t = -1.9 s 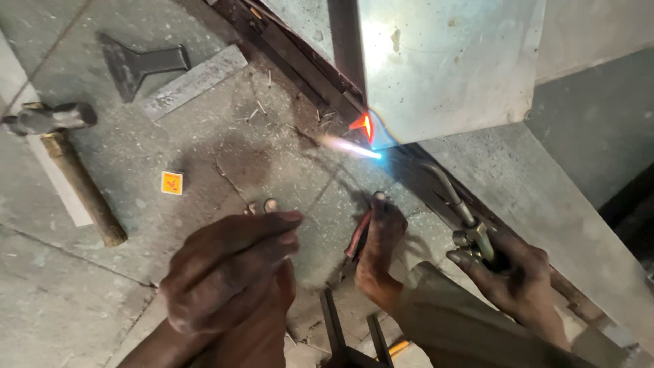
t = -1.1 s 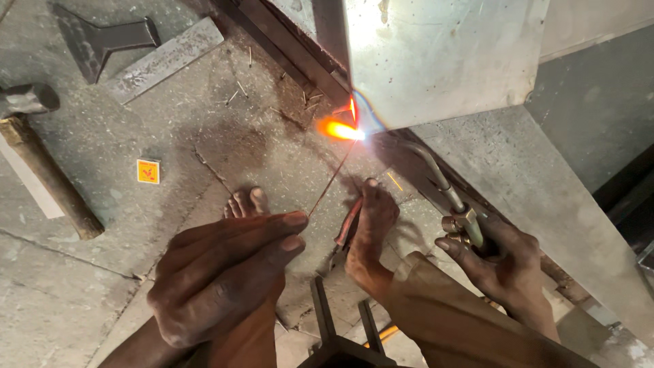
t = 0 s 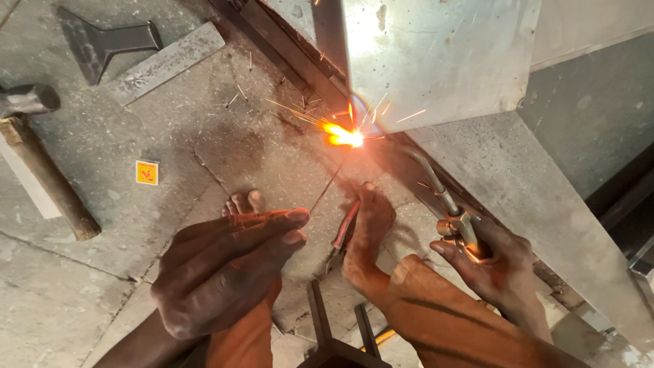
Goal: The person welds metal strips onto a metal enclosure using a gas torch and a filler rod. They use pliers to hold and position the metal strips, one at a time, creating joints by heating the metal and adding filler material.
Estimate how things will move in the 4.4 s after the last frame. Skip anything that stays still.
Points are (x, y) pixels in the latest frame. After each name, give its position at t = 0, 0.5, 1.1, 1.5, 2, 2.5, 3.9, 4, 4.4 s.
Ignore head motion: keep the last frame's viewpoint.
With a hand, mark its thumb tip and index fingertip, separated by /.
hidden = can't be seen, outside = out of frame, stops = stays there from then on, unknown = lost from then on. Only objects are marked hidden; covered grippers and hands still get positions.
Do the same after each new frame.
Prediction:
gas welding torch: (460, 219) (459, 218) (473, 216) (460, 217) (467, 216) (456, 216) (623, 188) (637, 204) outside
thin filler rod: (329, 182) (330, 184) (329, 182) (333, 178) (320, 181) (270, 166) (230, 144) stops
sheet metal enclosure tray: (439, 61) (439, 61) (439, 61) (439, 61) (439, 61) (439, 61) outside outside outside
left hand: (291, 238)/(290, 230) (295, 234)/(296, 231) (293, 238)/(288, 227) (291, 235)/(291, 229) (281, 253)/(266, 238) (212, 204)/(197, 199) outside outside outside
right hand: (439, 247)/(454, 217) (439, 247)/(454, 215) (447, 244)/(463, 213) (438, 247)/(453, 216) (442, 245)/(459, 217) (437, 247)/(452, 214) (562, 210)/(591, 203) (575, 221)/(612, 205) (599, 267)/(641, 249)

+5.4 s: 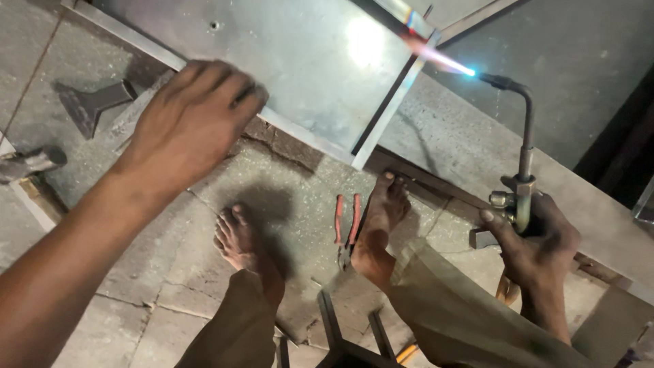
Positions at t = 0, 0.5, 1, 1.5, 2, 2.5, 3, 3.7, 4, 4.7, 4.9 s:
gas welding torch: (524, 185) (534, 196) (508, 203) (509, 189) (509, 193) (427, 214) (503, 188) (550, 183) (558, 181) (538, 183) (545, 183)
sheet metal enclosure tray: (271, 51) (289, 81) (289, 81) (289, 81) (289, 81) (289, 81) outside (251, 14) (261, 19) (253, 30) (266, 1)
red-handled pliers: (346, 230) (346, 230) (346, 230) (321, 203) (308, 203) (198, 88) (336, 12) (310, 38) (307, 39) (312, 68) (332, 25)
left hand: (225, 112)/(254, 94) (298, 243)/(299, 233) (328, 217)/(317, 217) (314, 194)/(299, 191) (296, 184)/(289, 182) (144, 144)/(147, 152) (325, 0)/outside (308, 5)/outside outside (307, 52)/(291, 48) outside
right hand: (486, 213)/(510, 185) (497, 228)/(521, 209) (478, 227)/(492, 214) (477, 215)/(494, 201) (479, 221)/(494, 204) (428, 250)/(432, 230) (478, 217)/(494, 192) (515, 208)/(532, 197) (523, 207)/(539, 189) (509, 212)/(522, 199) (514, 208)/(525, 199)

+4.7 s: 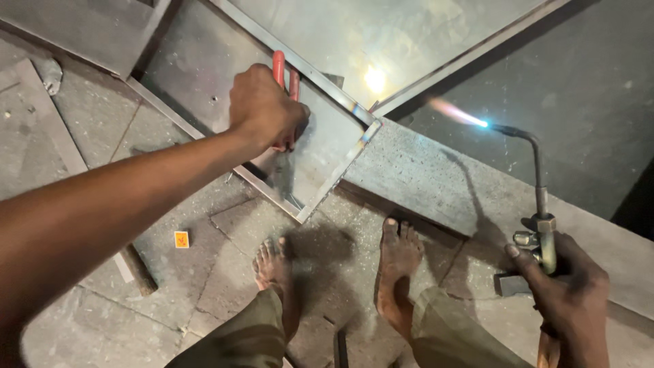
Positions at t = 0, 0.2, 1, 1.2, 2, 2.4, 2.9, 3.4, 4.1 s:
gas welding torch: (545, 223) (550, 222) (550, 220) (552, 221) (568, 225) (577, 226) (578, 227) (580, 226) (571, 229)
sheet metal enclosure tray: (250, 102) (258, 81) (266, 77) (268, 83) (267, 87) (255, 76) (254, 78) (255, 85) (247, 129)
red-handled pliers: (286, 128) (300, 95) (289, 103) (293, 110) (283, 111) (306, 81) (312, 91) (310, 93) (331, 100)
left hand: (296, 113)/(281, 112) (311, 66)/(295, 69) (282, 88)/(288, 66) (294, 102)/(306, 83) (294, 95)/(286, 99) (314, 51)/(313, 49) (318, 80)/(295, 38) (323, 80)/(321, 75) (339, 70)/(304, 36)
right hand: (514, 254)/(532, 240) (516, 249)/(532, 240) (518, 249)/(535, 241) (519, 250)/(536, 243) (533, 251)/(550, 245) (539, 251)/(557, 233) (541, 252)/(558, 236) (540, 251)/(559, 234) (533, 254)/(552, 235)

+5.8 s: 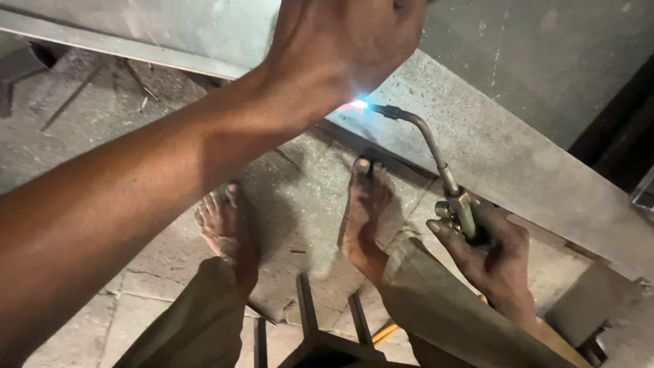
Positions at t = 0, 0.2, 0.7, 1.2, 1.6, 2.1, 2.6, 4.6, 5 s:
sheet metal enclosure tray: (194, 31) (198, 37) (193, 46) (194, 48) (193, 48) (197, 48) (196, 47) hidden (194, 37)
left hand: (417, 12)/(401, 37) (402, 27)/(387, 63) (407, 33)/(391, 52) (407, 31)/(390, 51) (409, 33)/(392, 50) (406, 33)/(389, 53) (399, 37)/(382, 55) unknown
right hand: (435, 228)/(451, 206) (433, 228)/(449, 204) (433, 227)/(453, 193) (432, 225)/(448, 197) (432, 227)/(452, 192) (434, 225)/(449, 200) (434, 225)/(453, 192) (434, 223)/(452, 192) (445, 230)/(462, 198)

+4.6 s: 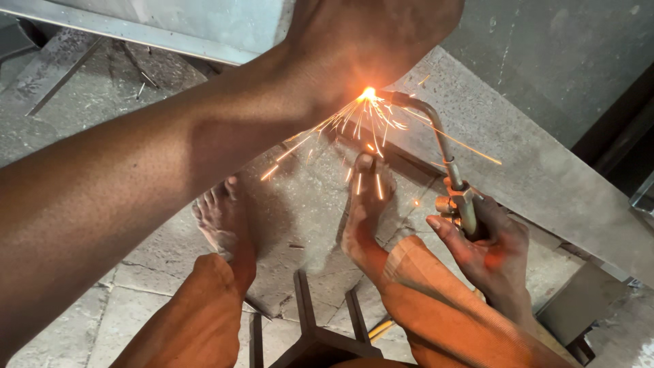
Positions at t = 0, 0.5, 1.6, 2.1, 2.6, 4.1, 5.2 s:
gas welding torch: (462, 194) (473, 202) (558, 177) (567, 169) (578, 163) (481, 191) (471, 192)
thin filler rod: hidden hidden hidden hidden (139, 134) hidden (277, 149)
sheet metal enclosure tray: hidden (196, 23) outside outside (311, 7) stops
red-handled pliers: hidden hidden hidden outside hidden (80, 179) (80, 179)
right hand: (437, 222)/(455, 192) (447, 230)/(466, 197) (508, 203)/(537, 178) (515, 196)/(543, 174) (522, 190)/(550, 166) (454, 226)/(464, 191) (448, 228)/(455, 199)

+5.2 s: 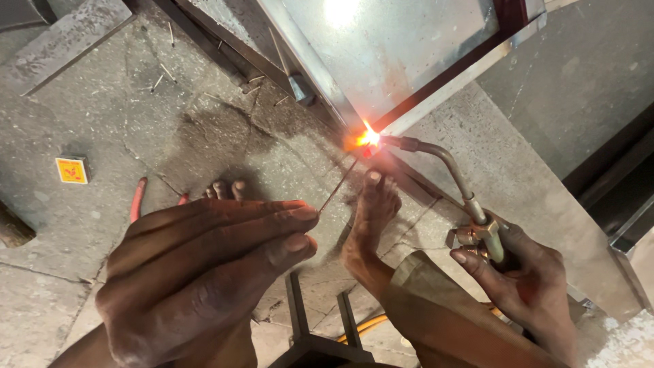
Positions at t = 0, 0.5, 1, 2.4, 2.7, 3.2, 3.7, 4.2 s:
gas welding torch: (485, 227) (485, 228) (484, 228) (486, 228) (489, 231) (491, 232) (467, 240) (460, 234)
thin filler rod: (338, 185) (336, 184) (336, 182) (338, 182) (342, 181) (346, 180) (341, 186) (330, 175)
left hand: (303, 255)/(299, 237) (301, 247)/(296, 234) (296, 244)/(296, 226) (297, 238)/(300, 228) (301, 238)/(306, 221) (299, 232)/(305, 220) (308, 236)/(301, 230) (299, 228)/(288, 230)
right hand: (461, 259)/(469, 231) (461, 257)/(467, 227) (461, 257)/(465, 234) (462, 259)/(468, 231) (461, 259)/(468, 234) (465, 261)/(471, 235) (442, 252)/(460, 236) (430, 253)/(447, 236)

